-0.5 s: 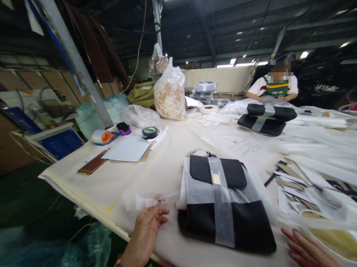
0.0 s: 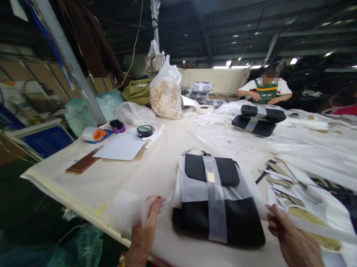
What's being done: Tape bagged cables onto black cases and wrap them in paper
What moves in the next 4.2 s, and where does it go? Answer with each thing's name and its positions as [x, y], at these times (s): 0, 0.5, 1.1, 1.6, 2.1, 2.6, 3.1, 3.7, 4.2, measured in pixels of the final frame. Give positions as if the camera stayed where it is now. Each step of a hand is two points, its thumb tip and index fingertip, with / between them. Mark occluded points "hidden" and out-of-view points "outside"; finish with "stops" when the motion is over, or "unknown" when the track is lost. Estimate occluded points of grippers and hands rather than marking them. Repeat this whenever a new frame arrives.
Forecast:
translucent white paper strip: [139, 208] [170, 191] [185, 194] [200, 200] [199, 200] [205, 203] stops
right hand: [271, 206]/[269, 207] [266, 217]/[262, 204] [285, 232]/[286, 226] [289, 224]/[290, 218] [292, 229]/[296, 228] [300, 235]/[313, 255] [272, 232]/[268, 228] [263, 240]/[253, 226] [247, 225]/[240, 219]

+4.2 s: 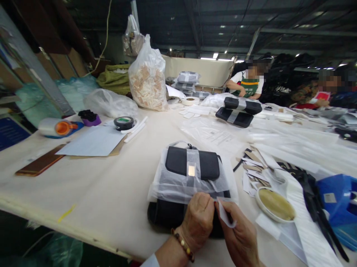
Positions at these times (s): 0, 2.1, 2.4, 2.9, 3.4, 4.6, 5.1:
translucent white paper strip: [184, 194] [185, 196] [188, 197] [183, 192] [188, 200] [191, 191] [192, 188]
right hand: [221, 210]/[215, 205] [218, 210]/[208, 204] [226, 202]/[219, 200] [235, 208]/[232, 207] [237, 196]/[236, 194] unknown

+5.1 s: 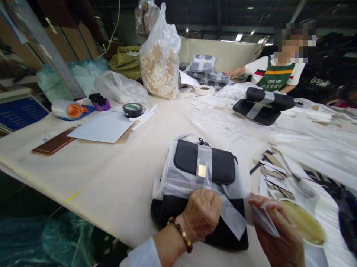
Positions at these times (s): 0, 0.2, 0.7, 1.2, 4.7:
left hand: [215, 200]/[217, 210] [218, 200]/[220, 211] [223, 204]/[227, 211] [228, 207]/[231, 203] [233, 250]/[240, 238]
right hand: [269, 210]/[266, 208] [269, 209]/[265, 208] [270, 209]/[265, 209] [268, 209]/[265, 207] [184, 183]/[194, 195]

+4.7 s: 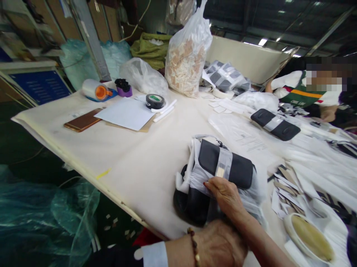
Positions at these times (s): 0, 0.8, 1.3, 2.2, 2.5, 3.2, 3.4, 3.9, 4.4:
translucent white paper strip: [215, 189] [211, 186] [210, 185] [211, 185] [210, 184] [213, 185] [212, 184] [208, 182] [207, 182]
left hand: [247, 248]/[251, 240] [240, 239]/[233, 207] [231, 224]/[236, 210] [236, 212]/[234, 209] [237, 210]/[233, 208] [233, 207]/[230, 207] [234, 208]/[231, 207] [235, 213]/[233, 205] [235, 215]/[238, 202]
right hand: [206, 180]/[214, 193] [205, 182]/[213, 193] [206, 182]/[213, 193] [206, 181]/[214, 190] [207, 182]/[215, 189] [212, 185]/[216, 191] [212, 182]/[214, 189] [206, 183]/[210, 189] [205, 183]/[211, 190]

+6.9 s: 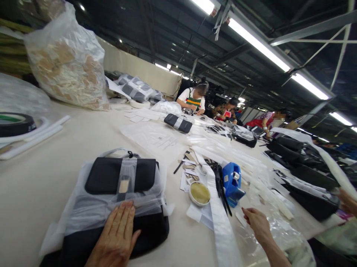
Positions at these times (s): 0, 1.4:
left hand: [137, 233]/[134, 208] [153, 222]/[143, 201]

